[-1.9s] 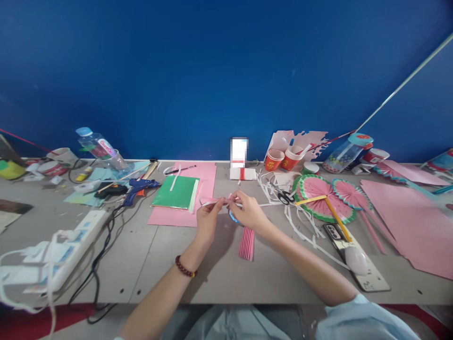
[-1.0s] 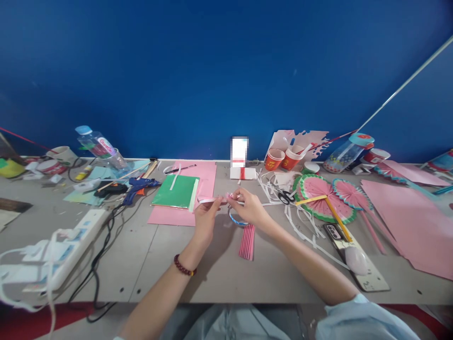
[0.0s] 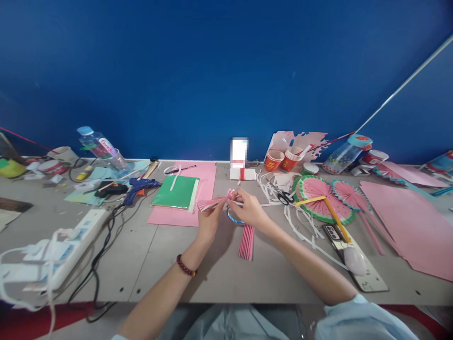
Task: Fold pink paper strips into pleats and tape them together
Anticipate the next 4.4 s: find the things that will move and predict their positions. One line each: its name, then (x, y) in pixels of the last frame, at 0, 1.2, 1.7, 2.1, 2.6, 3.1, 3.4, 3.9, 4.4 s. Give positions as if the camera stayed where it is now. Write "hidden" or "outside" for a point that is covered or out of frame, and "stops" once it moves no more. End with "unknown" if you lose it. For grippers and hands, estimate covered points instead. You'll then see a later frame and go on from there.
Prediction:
pleated pink paper strip: (217, 201) (215, 199) (215, 202) (212, 200) (211, 198) (211, 198) (210, 196) (206, 200) (203, 198)
thin blue-and-white tape roll: (238, 214) (238, 217) (238, 216) (237, 216) (238, 207) (238, 209) (237, 207) (234, 206) (235, 204)

